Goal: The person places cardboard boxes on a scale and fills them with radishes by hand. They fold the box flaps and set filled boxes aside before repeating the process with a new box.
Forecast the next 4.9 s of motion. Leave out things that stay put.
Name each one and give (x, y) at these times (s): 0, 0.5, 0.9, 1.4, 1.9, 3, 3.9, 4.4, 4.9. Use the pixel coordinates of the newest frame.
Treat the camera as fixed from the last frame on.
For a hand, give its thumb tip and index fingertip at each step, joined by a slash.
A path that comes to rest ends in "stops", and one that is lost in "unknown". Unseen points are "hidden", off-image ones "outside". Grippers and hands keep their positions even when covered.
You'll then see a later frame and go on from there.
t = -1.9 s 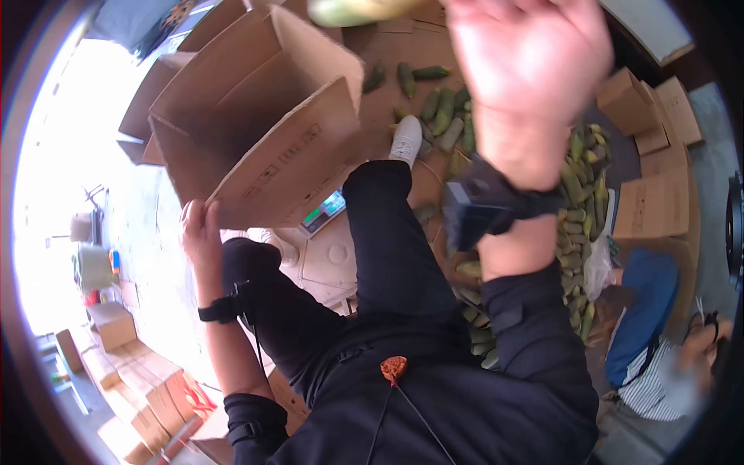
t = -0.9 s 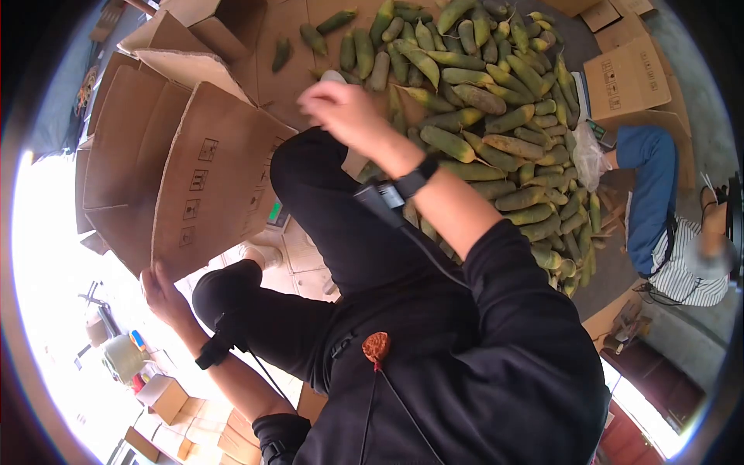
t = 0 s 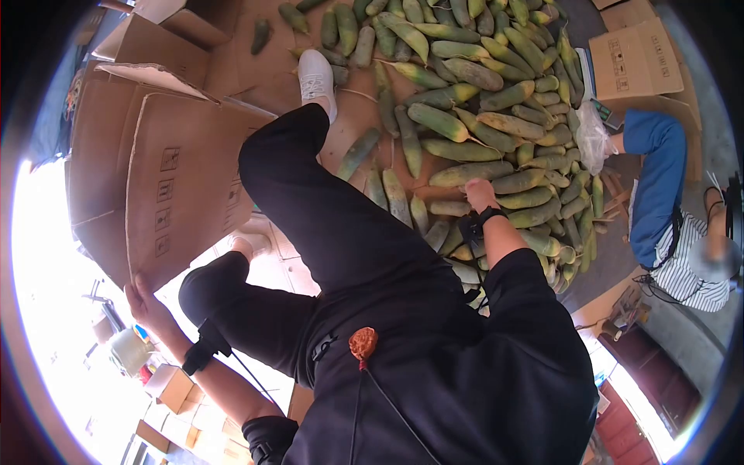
plump green radish with yellow end and long root: (437, 121) (437, 121) (437, 121) (437, 121) (434, 125) (434, 126) (390, 23) (105, 79) (192, 115)
left hand: (136, 275)/(142, 284) (134, 278)/(139, 281) (132, 280)/(138, 283) (133, 279)/(138, 280) (133, 277)/(138, 280) (134, 276)/(141, 284) (140, 281)/(120, 288) (160, 287)/(128, 301) unknown
right hand: (467, 183)/(467, 187) (489, 167)/(498, 162) (483, 165)/(495, 161) (468, 177)/(475, 163) (457, 202)/(458, 191) (458, 169)/(455, 170) outside unknown

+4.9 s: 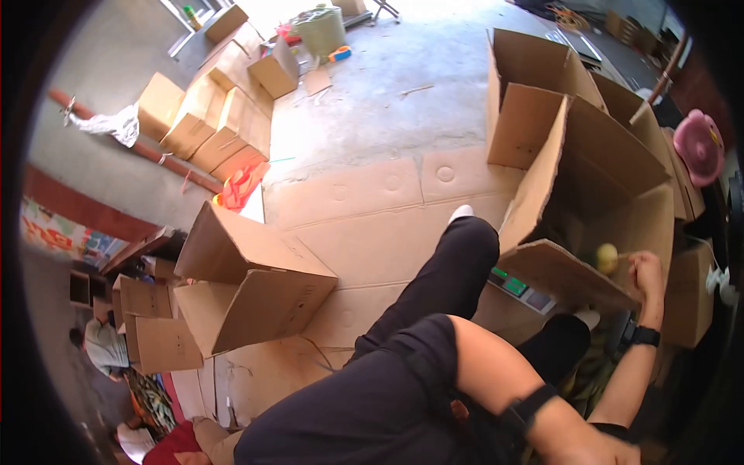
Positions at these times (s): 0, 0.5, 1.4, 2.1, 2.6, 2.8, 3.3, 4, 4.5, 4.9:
long pale green radish: (470, 405) (470, 405) (470, 405) (470, 405) (470, 405) (470, 405) (470, 405) (464, 408) (514, 415) (649, 386)
right hand: (637, 257)/(632, 259) (649, 255)/(647, 249) (665, 337)/(668, 326) (460, 434)/(460, 433) (472, 419)/(471, 418) (483, 413)/(483, 412) (486, 407)/(489, 402) (469, 413)/(476, 408) (514, 423)/(525, 422) (636, 410)/(651, 407)

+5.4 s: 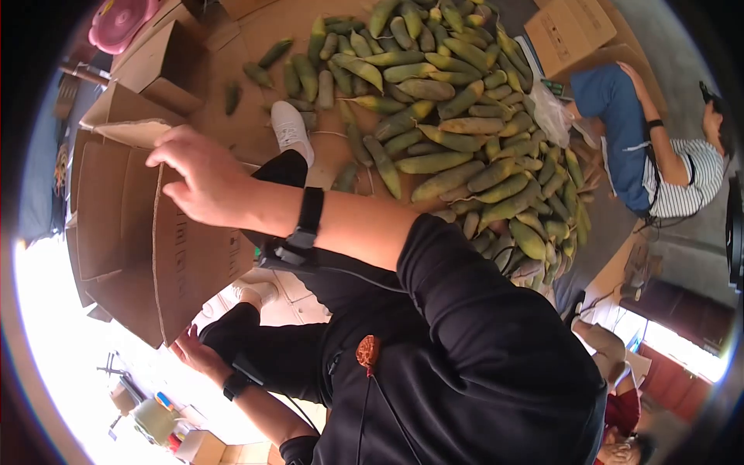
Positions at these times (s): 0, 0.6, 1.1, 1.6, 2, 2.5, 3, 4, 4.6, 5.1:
green radish with yellowish end: hidden (507, 186) (507, 186) (507, 186) (507, 186) (502, 192) (368, 164) hidden hidden hidden
left hand: (173, 332)/(172, 325) (175, 329)/(173, 323) (174, 333)/(174, 327) (172, 337)/(177, 329) (172, 339)/(175, 327) (173, 337)/(172, 325) (167, 340)/(173, 330) (167, 346)/(170, 332) (168, 343)/(177, 333) (170, 336)/(176, 328)
right hand: (174, 186)/(159, 163) (464, 199)/(465, 199) (480, 221)/(478, 217) (472, 207)/(472, 204) (476, 204)/(476, 203) (460, 197)/(469, 204) (384, 126)/(406, 146) (99, 263)/(103, 253) (451, 163)/(453, 168) (469, 231)/(470, 235)

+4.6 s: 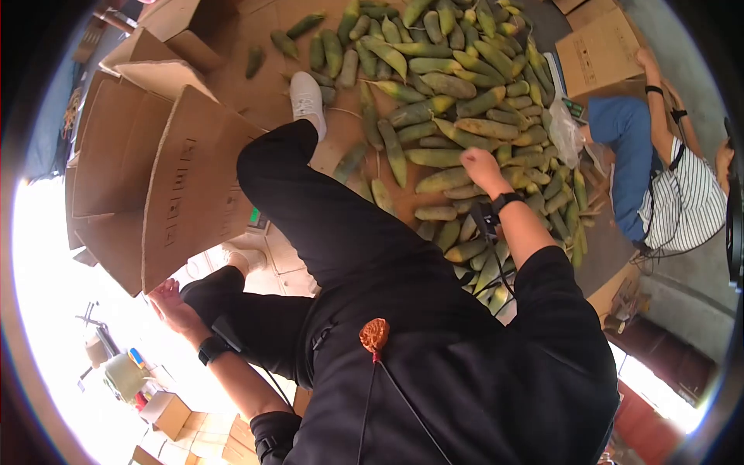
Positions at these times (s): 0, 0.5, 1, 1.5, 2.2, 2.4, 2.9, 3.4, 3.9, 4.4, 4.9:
dark green radish: hidden hidden hidden hidden (459, 190) (416, 147) (135, 92) hidden hidden hidden hidden
right hand: (463, 158)/(464, 164) (468, 230)/(468, 235) (478, 184)/(482, 181) (484, 174)/(486, 171) (462, 183)/(462, 175) (430, 163)/(427, 154) (170, 90)/(162, 83) (362, 116)/(355, 111) (444, 226)/(442, 225) (436, 230)/(433, 229) (440, 248)/(441, 247)

